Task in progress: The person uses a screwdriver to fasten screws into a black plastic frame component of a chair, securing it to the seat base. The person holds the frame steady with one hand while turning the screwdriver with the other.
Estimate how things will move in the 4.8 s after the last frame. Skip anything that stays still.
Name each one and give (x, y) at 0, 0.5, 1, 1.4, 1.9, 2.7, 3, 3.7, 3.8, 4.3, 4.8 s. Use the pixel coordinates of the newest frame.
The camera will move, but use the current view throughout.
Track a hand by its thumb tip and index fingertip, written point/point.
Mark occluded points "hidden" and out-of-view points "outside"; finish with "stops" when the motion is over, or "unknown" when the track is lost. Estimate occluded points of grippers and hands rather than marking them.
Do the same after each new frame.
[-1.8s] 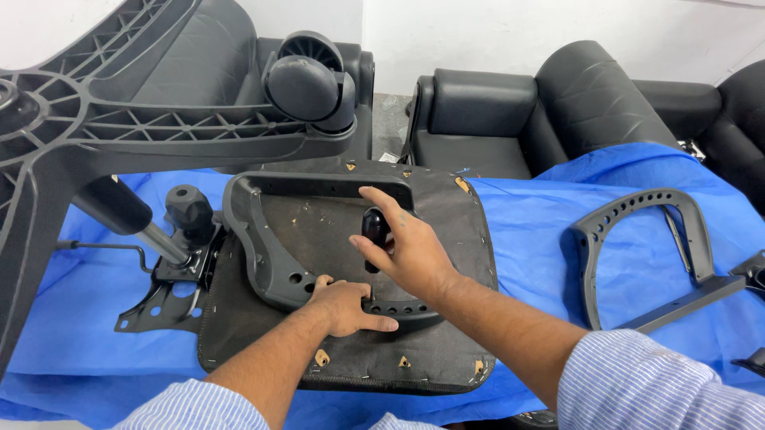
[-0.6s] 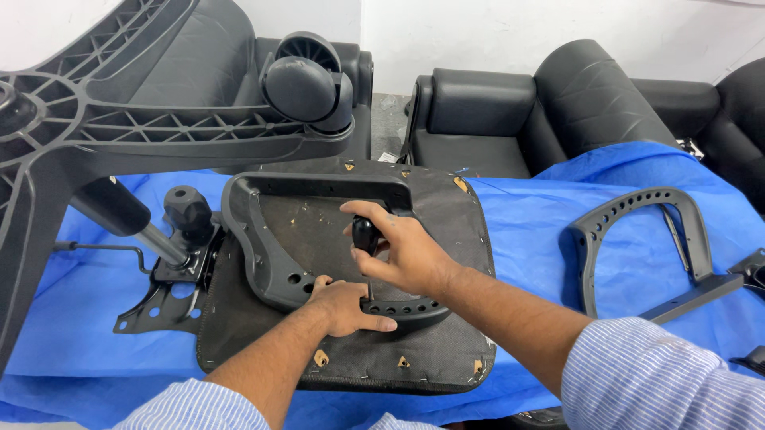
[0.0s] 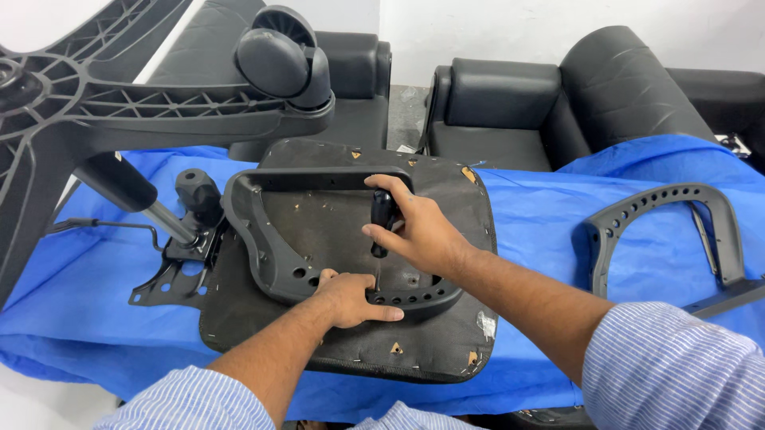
black-handled screwdriver: (380, 233) (391, 243) (399, 242) (387, 235) (381, 240) (383, 241) (394, 240) (400, 243) (402, 245) (392, 245) (403, 251)
left hand: (401, 321)/(370, 299) (408, 320)/(373, 291) (397, 326)/(375, 288) (401, 323)/(377, 289) (403, 323)/(380, 287) (404, 325)/(376, 290) (383, 331)/(361, 289) (382, 335)/(368, 295) (381, 336)/(368, 294) (383, 331)/(370, 288) (383, 339)/(367, 292)
right hand: (367, 233)/(368, 182) (381, 240)/(375, 193) (392, 234)/(389, 195) (377, 228)/(375, 188) (369, 213)/(370, 203) (363, 222)/(363, 202) (375, 222)/(374, 200) (396, 224)/(394, 218) (395, 225)/(398, 220) (385, 239)/(390, 228) (390, 240)/(407, 235)

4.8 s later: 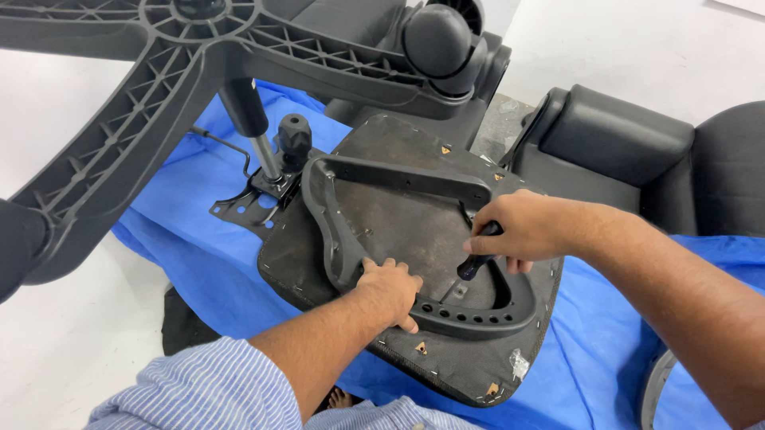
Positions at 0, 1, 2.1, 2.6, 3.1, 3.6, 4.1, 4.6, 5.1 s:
right hand: (465, 248)/(481, 248) (473, 237)/(478, 232) (472, 242)/(479, 247) (461, 242)/(478, 244) (467, 251)/(475, 244) (464, 235)/(473, 237) (472, 267)/(467, 256) (471, 248)/(479, 244) (468, 235)/(470, 237)

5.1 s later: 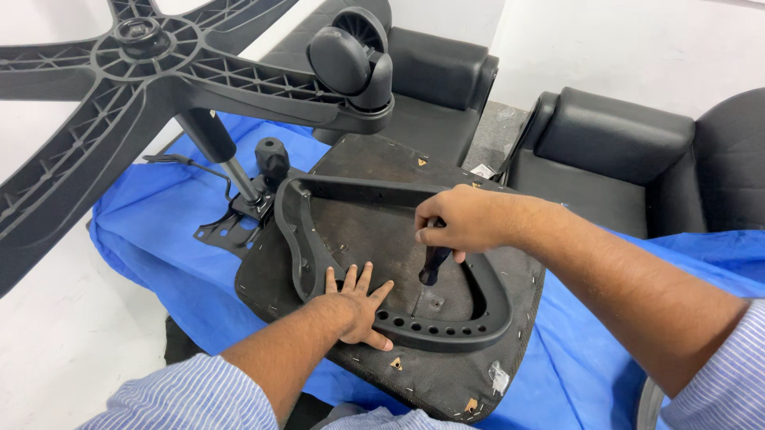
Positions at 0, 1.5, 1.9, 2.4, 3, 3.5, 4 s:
right hand: (420, 239)/(428, 241) (424, 266)/(429, 254) (423, 246)/(436, 239) (416, 261)/(414, 244) (404, 228)/(417, 220) (414, 223)/(398, 227) (417, 226)/(411, 234)

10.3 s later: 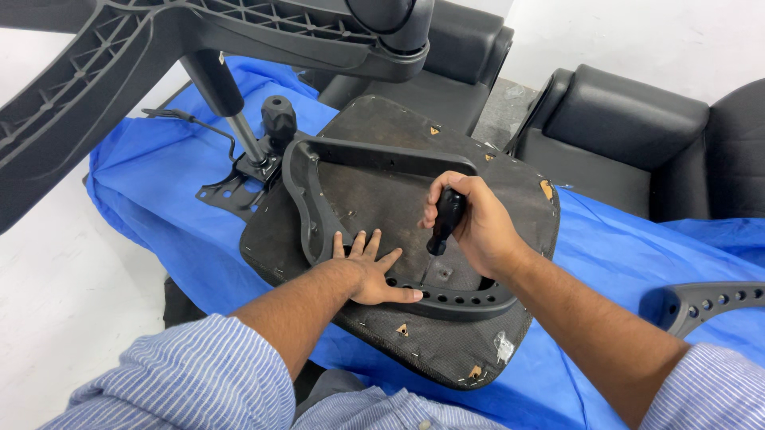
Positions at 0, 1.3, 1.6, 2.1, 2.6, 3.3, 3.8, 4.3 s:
right hand: (452, 177)/(433, 199) (441, 184)/(428, 207) (441, 175)/(431, 192) (446, 180)/(433, 205) (444, 172)/(428, 195) (442, 179)/(425, 201) (443, 162)/(425, 184) (438, 181)/(429, 203)

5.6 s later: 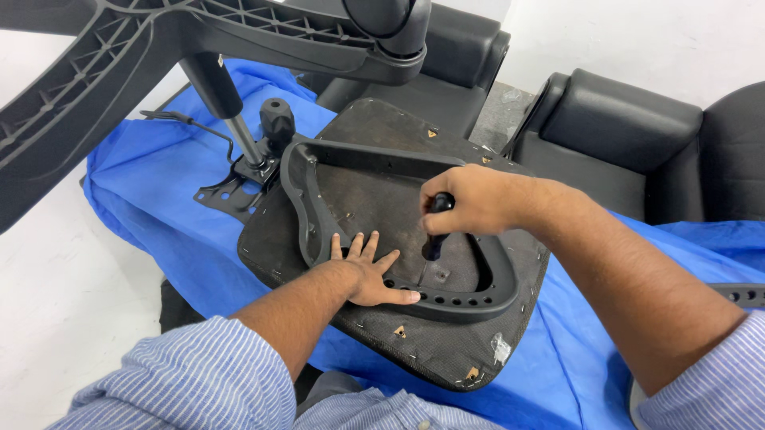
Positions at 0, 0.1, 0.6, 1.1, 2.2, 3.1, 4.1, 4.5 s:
right hand: (426, 228)/(430, 221) (433, 236)/(430, 224) (445, 232)/(447, 212) (442, 241)/(438, 219) (427, 240)/(440, 227) (418, 230)/(426, 221) (430, 237)/(435, 227) (418, 220)/(426, 220)

